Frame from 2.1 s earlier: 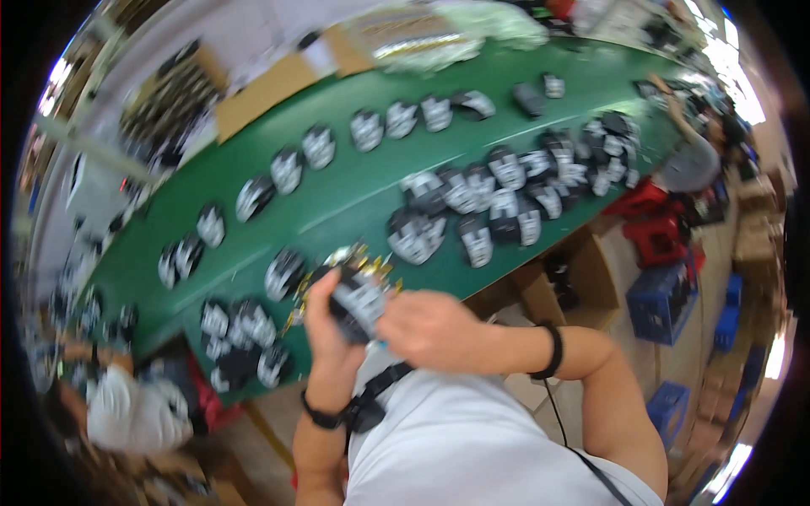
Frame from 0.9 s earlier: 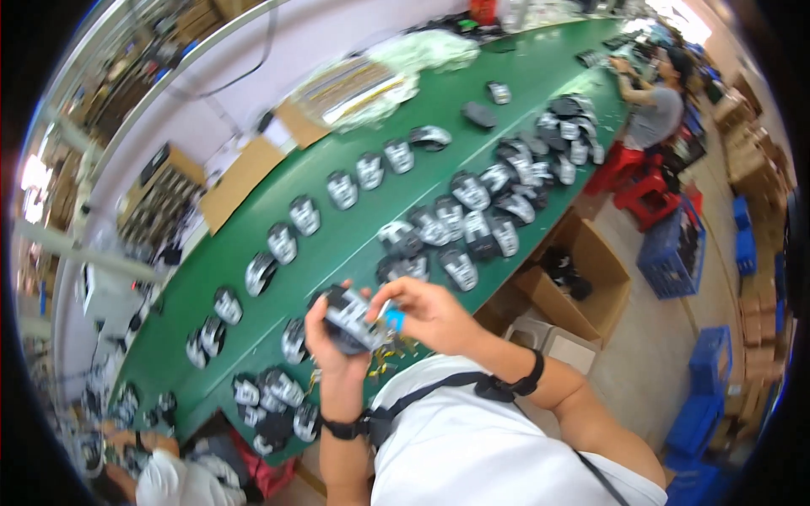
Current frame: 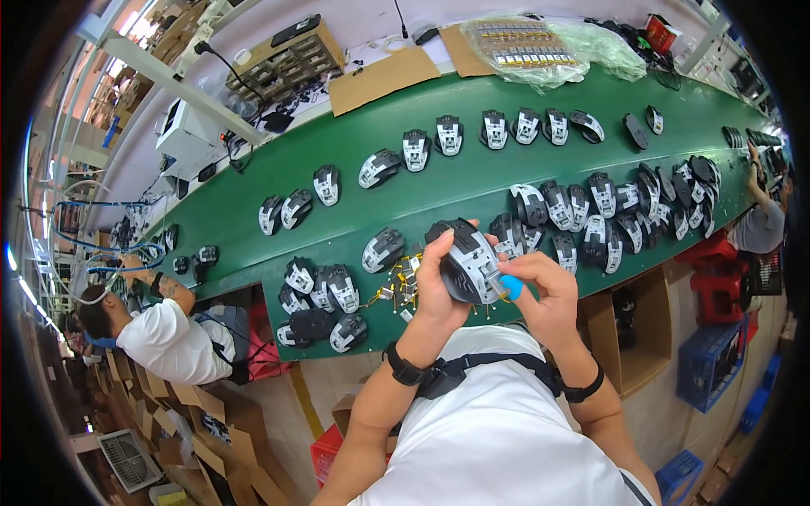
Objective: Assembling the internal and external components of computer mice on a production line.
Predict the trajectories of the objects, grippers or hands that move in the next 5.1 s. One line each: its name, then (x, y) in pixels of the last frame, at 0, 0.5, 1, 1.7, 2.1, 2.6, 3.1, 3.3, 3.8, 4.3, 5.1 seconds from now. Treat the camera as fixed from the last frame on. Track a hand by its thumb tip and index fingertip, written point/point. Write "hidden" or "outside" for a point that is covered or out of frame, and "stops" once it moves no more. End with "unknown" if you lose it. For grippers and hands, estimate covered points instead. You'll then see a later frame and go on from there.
black and grey mouse: (468, 262) (460, 267) (466, 272) (440, 266) (470, 271) (413, 111) (459, 223) (494, 250) (600, 179) (630, 116) (642, 118)
black and grey mouse: (526, 125) (526, 125) (526, 125) (526, 125) (526, 125) (526, 125) (526, 125) (526, 125) (526, 125) (526, 125) (576, 98)
black and grey mouse: (586, 126) (586, 126) (586, 126) (586, 126) (586, 126) (586, 126) (586, 126) (586, 126) (586, 126) (586, 126) (614, 69)
left hand: (444, 234)/(476, 224) (436, 239)/(472, 230) (453, 247)/(475, 240) (410, 237)/(440, 238) (426, 246)/(458, 254) (371, 80)/(386, 81) (420, 201)/(448, 207) (475, 250)/(493, 240) (488, 89)/(634, 163) (603, 43)/(605, 71) (583, 84)/(563, 77)
right hand: (507, 283)/(505, 262) (506, 306)/(487, 285) (499, 297)/(495, 283) (480, 313)/(464, 276) (494, 336)/(483, 299) (495, 244)/(487, 167) (471, 293)/(471, 251) (480, 295)/(498, 252) (588, 184)/(595, 179) (629, 120)/(641, 109) (601, 90)/(604, 84)

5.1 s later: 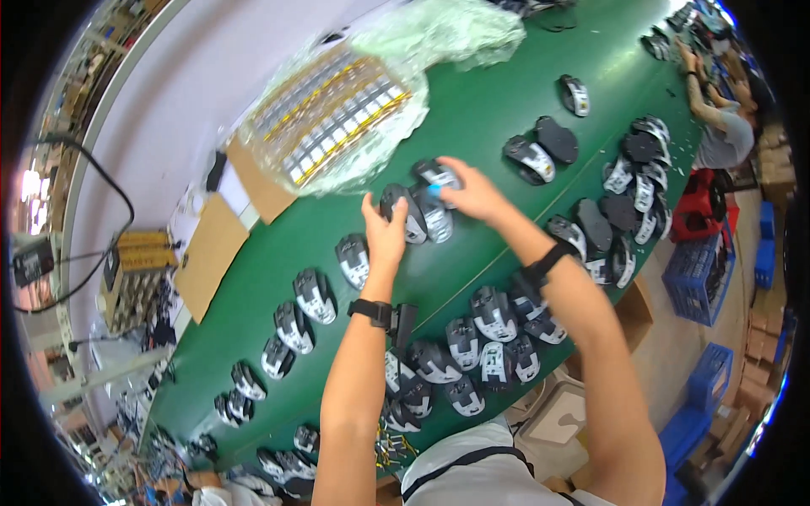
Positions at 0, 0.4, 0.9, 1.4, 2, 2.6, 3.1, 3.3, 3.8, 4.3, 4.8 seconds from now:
black and grey mouse: (354, 261) (354, 261) (354, 261) (354, 261) (354, 261) (359, 248) (387, 325) (427, 410) (432, 411) (434, 418) (434, 418)
black and grey mouse: (404, 213) (391, 249) (447, 353) (466, 360) (463, 367) stops
black and grey mouse: (434, 215) (404, 250) (481, 318) stops
black and grey mouse: (438, 177) (427, 214) (512, 327) (544, 359) (542, 339) (538, 313) (544, 331) (544, 331) (545, 347) (608, 335) (597, 313)
left hand: (400, 204)/(370, 195) (381, 220)/(381, 213) (467, 365)/(439, 344) (479, 377)/(452, 360) (409, 334)/(397, 320) (384, 252)/(337, 244) (413, 354)/(377, 326) (441, 433)/(411, 413) (463, 432)/(444, 416) (445, 443)/(432, 434) (371, 439)/(363, 432)
right hand: (435, 193)/(438, 161) (406, 227)/(425, 192) (510, 352)/(520, 305) (538, 359)/(560, 324) (542, 350)/(564, 325) (543, 338)/(561, 324) (559, 356)/(562, 349) (545, 387)/(547, 380) (539, 371)/(568, 350) (599, 343)/(606, 342) (595, 323)/(608, 320)

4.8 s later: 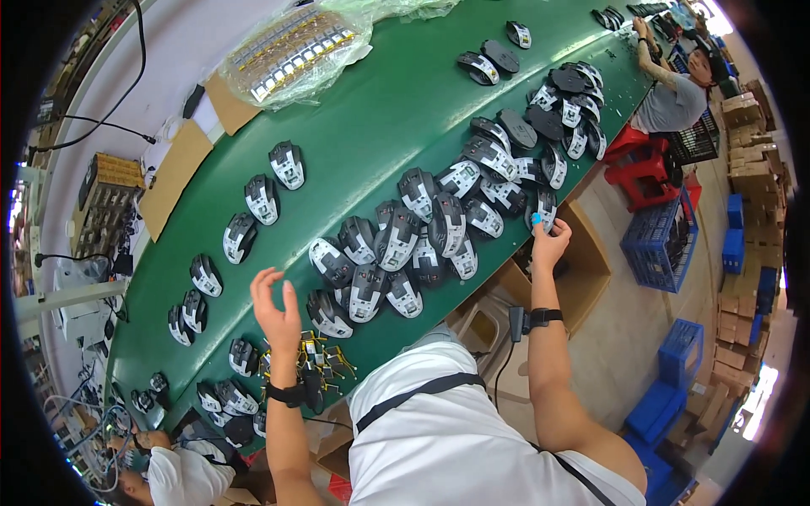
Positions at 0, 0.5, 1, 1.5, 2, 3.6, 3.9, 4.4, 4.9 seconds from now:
black and grey mouse: (205, 275) (205, 275) (205, 275) (205, 275) (205, 275) (205, 275) (203, 261) (259, 330) (259, 334)
black and grey mouse: (239, 237) (239, 237) (239, 237) (239, 237) (239, 237) (251, 245) (245, 240) (288, 305) (288, 303)
black and grey mouse: (262, 199) (262, 199) (248, 200) (239, 228) (376, 368) (375, 356) stops
black and grey mouse: (287, 164) (287, 164) (287, 164) (293, 176) (454, 316) hidden hidden hidden hidden
left hand: (287, 286)/(280, 277) (240, 228)/(233, 222) (269, 202)/(234, 210) (260, 248)/(229, 233) (370, 390)/(365, 357) (222, 285)/(188, 280) (221, 268)/(195, 261) (261, 349)/(239, 323) (232, 342)/(229, 324)
right hand: (539, 215)/(556, 219) (527, 238)/(532, 240) (305, 157)/(313, 130) (284, 177)/(278, 153) (447, 309)/(454, 282) (232, 253)/(245, 219) (227, 253)/(219, 221) (282, 325)/(259, 319) (284, 321)/(271, 323)

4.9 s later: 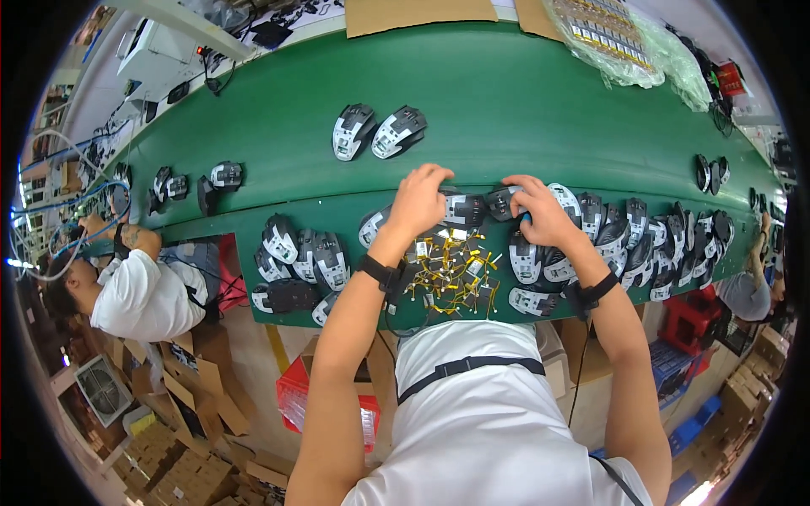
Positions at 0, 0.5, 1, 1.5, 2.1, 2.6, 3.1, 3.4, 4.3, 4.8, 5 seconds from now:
black and grey mouse: (399, 132) (404, 125) (369, 199) (349, 339) (345, 433) (353, 440) (335, 406) (330, 395) (333, 367) stops
small silver battery with yellow tape: hidden hidden (438, 278) (459, 332) (433, 387) (437, 379) (418, 366) (416, 363) hidden hidden hidden
left hand: (433, 195)/(447, 176) (410, 146)/(390, 106) (373, 208)/(382, 160) (305, 321)/(351, 269) (337, 453)/(368, 381) (364, 464)/(334, 398) (347, 423)/(332, 360) (333, 406)/(336, 345) (342, 373)/(349, 324) stops
right hand: (528, 220)/(521, 213) (514, 246)/(503, 234) (443, 286)/(438, 271) (456, 336)/(462, 326) (420, 400)/(430, 397) (424, 387)/(435, 387) (407, 371)/(420, 371) (408, 367)/(423, 371) (406, 353)/(417, 357) unknown

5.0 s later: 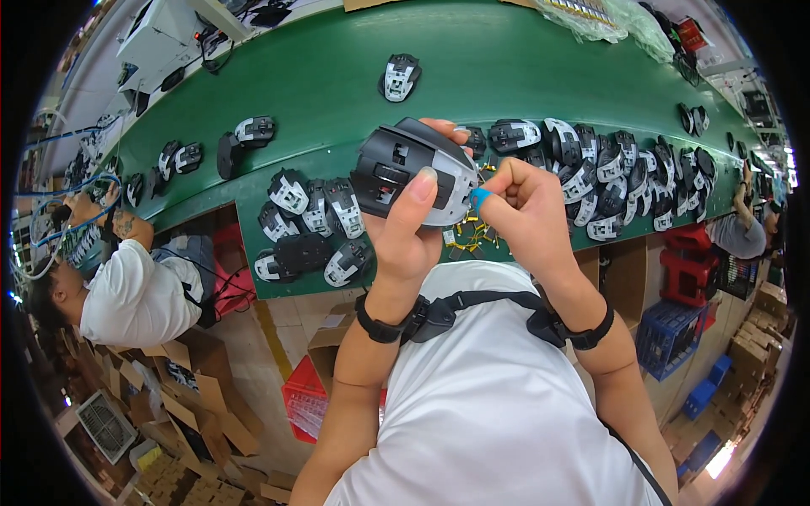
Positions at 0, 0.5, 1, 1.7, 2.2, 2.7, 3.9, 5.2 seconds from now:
black and grey mouse: (415, 173) (430, 167) (421, 172) (414, 166) (430, 169) (432, 170) (435, 178) (453, 140)
small silver battery with yellow tape: hidden hidden hidden (479, 203) (486, 186) (488, 183) (466, 202) (479, 159)
left hand: (428, 177)/(423, 130) (462, 178)/(437, 140) (422, 174)/(444, 129) (400, 149)/(429, 121) (410, 135)/(454, 123) (406, 146)/(451, 123) (406, 141)/(452, 140) (449, 82)/(471, 93)
right hand: (477, 198)/(488, 203) (481, 194)/(493, 198) (479, 198)/(467, 196) (484, 201)/(467, 192) (496, 190)/(494, 177) (505, 173)/(514, 180) (503, 229)/(493, 207) (519, 198)/(506, 153)

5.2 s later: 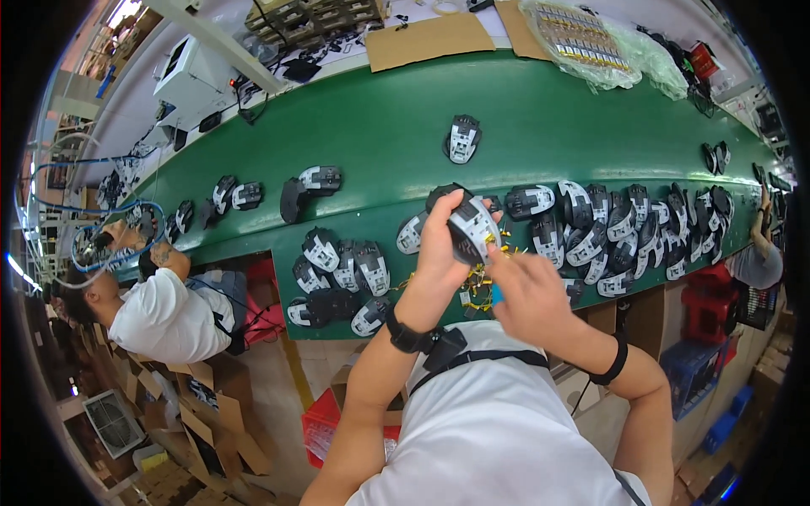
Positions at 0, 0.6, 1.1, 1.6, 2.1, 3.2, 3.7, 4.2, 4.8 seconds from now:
black and grey mouse: (462, 139) (462, 139) (484, 130) (408, 249) (447, 266) (434, 298) (426, 295) stops
black and grey mouse: (466, 224) (518, 128) stops
small silver battery with yellow tape: (487, 242) (515, 136) stops
small silver battery with yellow tape: hidden hidden hidden (496, 265) (510, 315) (466, 357) (445, 355) (455, 356) (498, 305)
left hand: (458, 184)/(477, 191) (483, 116)/(450, 101) (495, 123)/(468, 109) (369, 242)/(407, 214) (417, 278)/(459, 240) (369, 302)/(434, 272) (361, 298)/(411, 288) (380, 297)/(423, 291) (379, 313)/(425, 256)
right hand: (511, 289)/(498, 258) (533, 248)/(530, 237) (509, 272)/(499, 259) (497, 276)/(498, 272) (510, 319)/(506, 309) (485, 357)/(476, 349) (479, 351)/(448, 354) (478, 359)/(455, 356) (502, 320)/(495, 286)

